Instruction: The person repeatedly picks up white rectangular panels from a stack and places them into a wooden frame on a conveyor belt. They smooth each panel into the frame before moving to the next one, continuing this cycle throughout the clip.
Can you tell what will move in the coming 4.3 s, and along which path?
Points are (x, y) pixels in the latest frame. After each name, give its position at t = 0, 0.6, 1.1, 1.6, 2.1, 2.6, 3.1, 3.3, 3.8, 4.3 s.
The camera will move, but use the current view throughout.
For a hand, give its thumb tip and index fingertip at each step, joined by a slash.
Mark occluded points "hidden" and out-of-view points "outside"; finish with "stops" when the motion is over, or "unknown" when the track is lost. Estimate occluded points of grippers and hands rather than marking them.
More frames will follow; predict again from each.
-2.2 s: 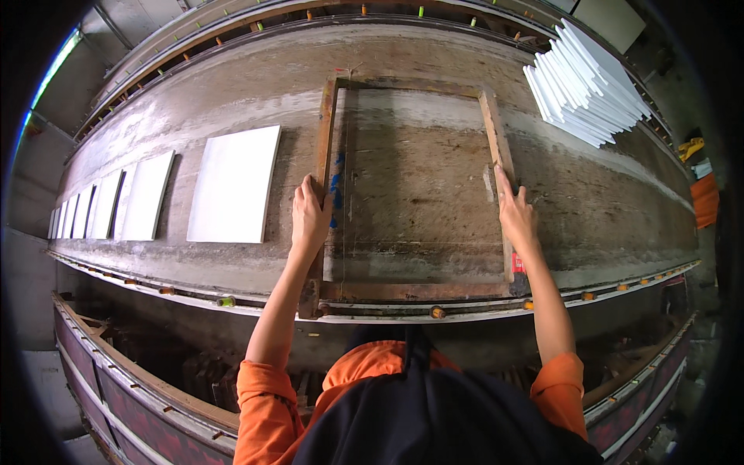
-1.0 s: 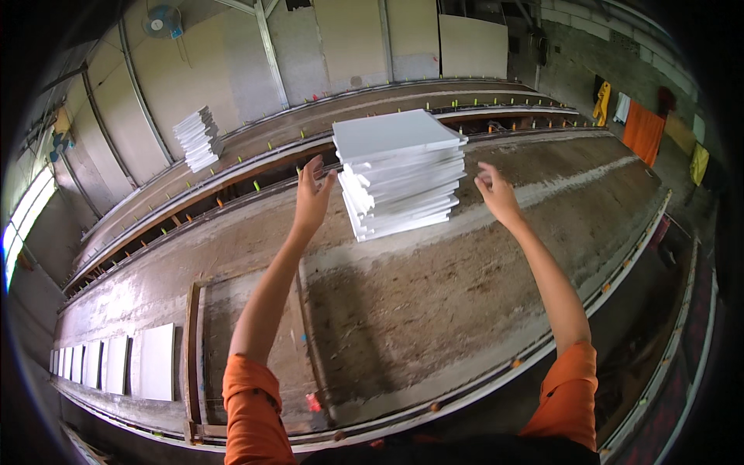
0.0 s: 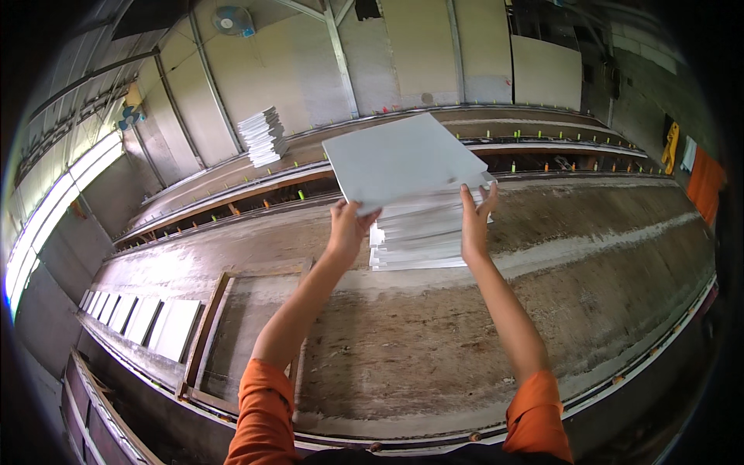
white rectangular panel: (401, 163) (266, 285) (259, 315) (262, 340) (264, 340) (263, 342) (250, 341) stops
left hand: (359, 201)/(349, 197) (229, 320)/(215, 302) (205, 344)/(206, 334) (219, 335)/(220, 327) (224, 341)/(222, 331) (225, 343)/(224, 333) (224, 344)/(223, 333) (224, 344)/(222, 332) (224, 345)/(223, 332) (243, 346)/(230, 325)
right hand: (462, 188)/(488, 184) (300, 271)/(314, 257) (266, 301)/(286, 287) (273, 325)/(289, 316) (274, 325)/(293, 316) (272, 327)/(295, 316) (278, 329)/(295, 314) (278, 329)/(292, 316) (275, 329)/(285, 315) (258, 348)/(261, 328)

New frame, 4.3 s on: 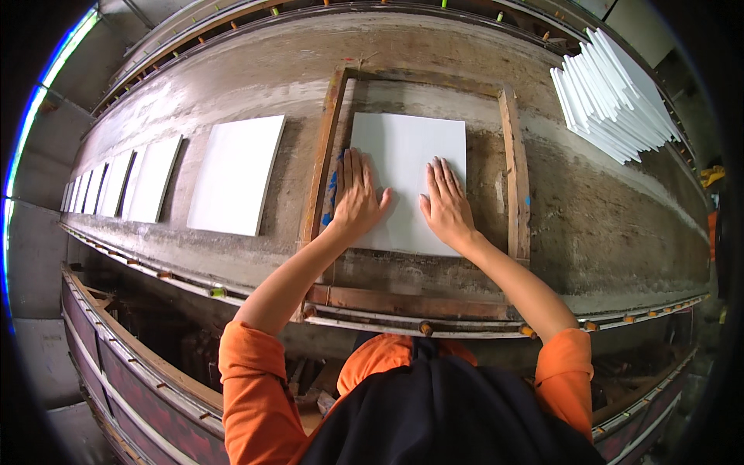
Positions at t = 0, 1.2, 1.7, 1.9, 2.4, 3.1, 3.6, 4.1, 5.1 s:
wooden frame: (418, 192) (418, 192) (418, 192) (418, 192) (418, 192) (516, 172) (523, 191) (590, 167) (672, 237)
left hand: (387, 189)/(362, 156) (391, 152)/(357, 127) (417, 239)/(393, 185) (421, 240)/(401, 187) (321, 210)/(293, 187) (424, 184)/(399, 161) (425, 224)/(406, 211) (461, 205)/(442, 168) (648, 211)/(653, 184)
right hand: (424, 194)/(433, 164) (445, 130)/(466, 115) (418, 231)/(433, 189) (419, 234)/(428, 193) (496, 217)/(528, 178) (583, 198)/(604, 164) (581, 200)/(598, 170) (642, 210)/(668, 190) (681, 280)/(693, 270)

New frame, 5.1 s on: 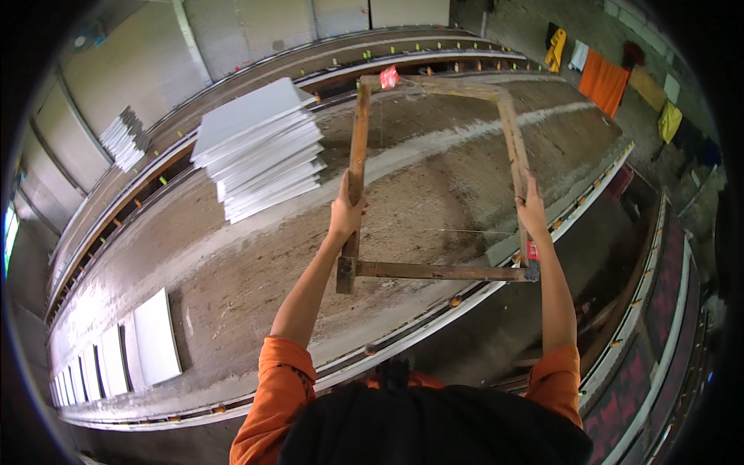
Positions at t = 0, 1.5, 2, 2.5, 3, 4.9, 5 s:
wooden frame: (436, 180) (425, 199) stops
stack of white panels: (260, 151) (260, 151) (269, 150) (268, 148) (269, 146) (139, 241) (139, 242)
white rectangular panel: (249, 116) (249, 116) (257, 118) (255, 112) (254, 116) (114, 224) (116, 227)
left hand: (363, 200)/(344, 171) (226, 246)/(220, 242) (227, 216)/(234, 218) (222, 203)/(233, 210) (234, 208)/(235, 203) (136, 293)/(138, 291) (137, 293)/(140, 290)
right hand: (521, 197)/(526, 169) (347, 159)/(353, 157) (336, 152)/(340, 165) (333, 145)/(330, 159) (333, 146)/(333, 156) (194, 225)/(199, 228) (196, 229)/(200, 230)

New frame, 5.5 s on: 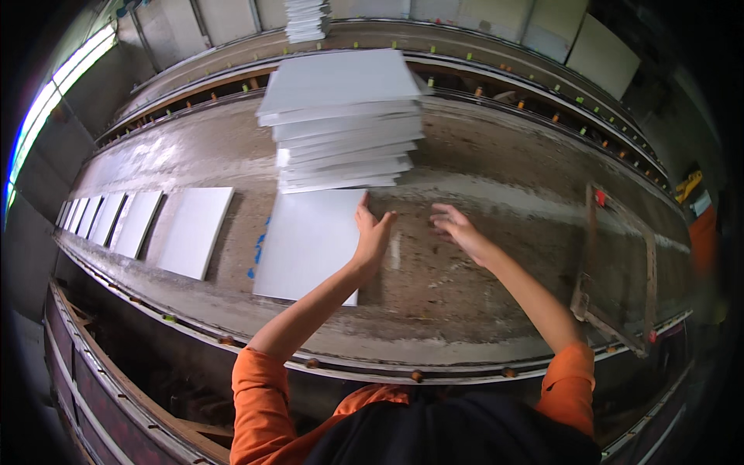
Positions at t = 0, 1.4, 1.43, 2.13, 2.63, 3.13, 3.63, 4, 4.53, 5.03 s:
wooden frame: (618, 270) (595, 245) (589, 240) (505, 256) (509, 258) (502, 255) (482, 266) (476, 270) (480, 267) (484, 266)
left hand: (394, 214)/(365, 194) (536, 251)/(525, 217) (528, 251)/(516, 216) (439, 289)/(427, 260) (449, 294)/(423, 270) (428, 292)/(412, 252) (409, 304)/(392, 263) (399, 312)/(383, 270) (403, 288)/(383, 250) (404, 289)/(387, 254)
right hand: (437, 220)/(432, 210) (626, 274)/(641, 248) (621, 270)/(635, 243) (562, 260)/(573, 232) (559, 264)/(570, 239) (556, 263)/(567, 239) (547, 272)/(558, 247) (540, 277)/(553, 251) (541, 281)/(553, 257) (540, 289)/(554, 260)

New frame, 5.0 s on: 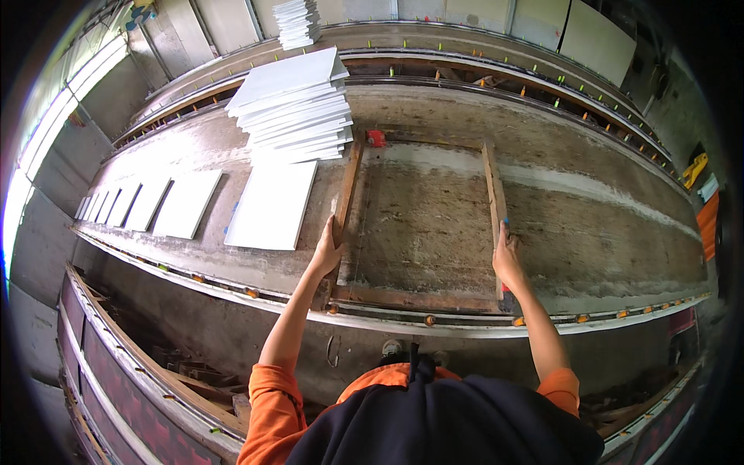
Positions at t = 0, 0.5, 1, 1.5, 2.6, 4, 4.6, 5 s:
white rectangular panel: (284, 77) (284, 77) (284, 77) (284, 77) (273, 51) (423, 213) (419, 219) (419, 220)
left hand: (346, 245)/(331, 215) (346, 224)/(341, 191) (350, 237)/(350, 210) (249, 193)/(238, 167) (231, 102)/(227, 95) (365, 213)/(364, 199) (370, 216)/(363, 207) (370, 219)/(366, 210)
right hand: (493, 251)/(504, 220) (491, 225)/(507, 197) (490, 226)/(500, 199) (402, 128)/(396, 120) (339, 55)/(354, 41) (454, 194)/(462, 188) (448, 200)/(460, 195) unknown

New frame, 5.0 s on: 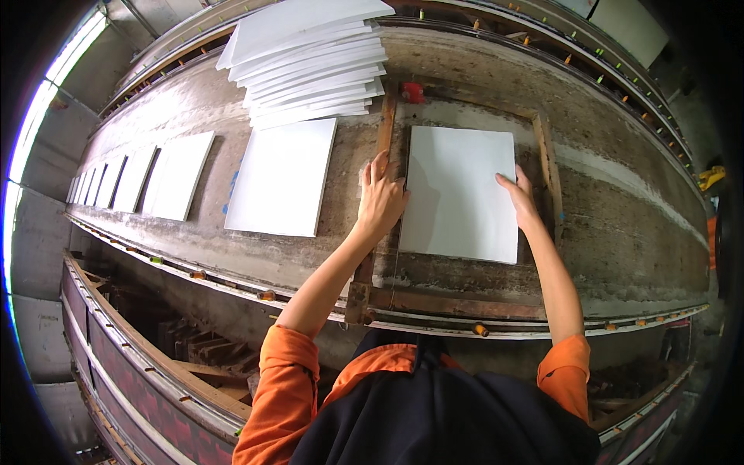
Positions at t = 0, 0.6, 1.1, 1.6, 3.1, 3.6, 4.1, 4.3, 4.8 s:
left hand: (407, 193)/(401, 181) (409, 195)/(404, 179) (408, 194)/(405, 174) (409, 194)/(404, 178) (409, 194)/(401, 179) (408, 195)/(400, 178) (401, 205)/(403, 185) (420, 212)/(428, 183) (450, 206)/(440, 168)

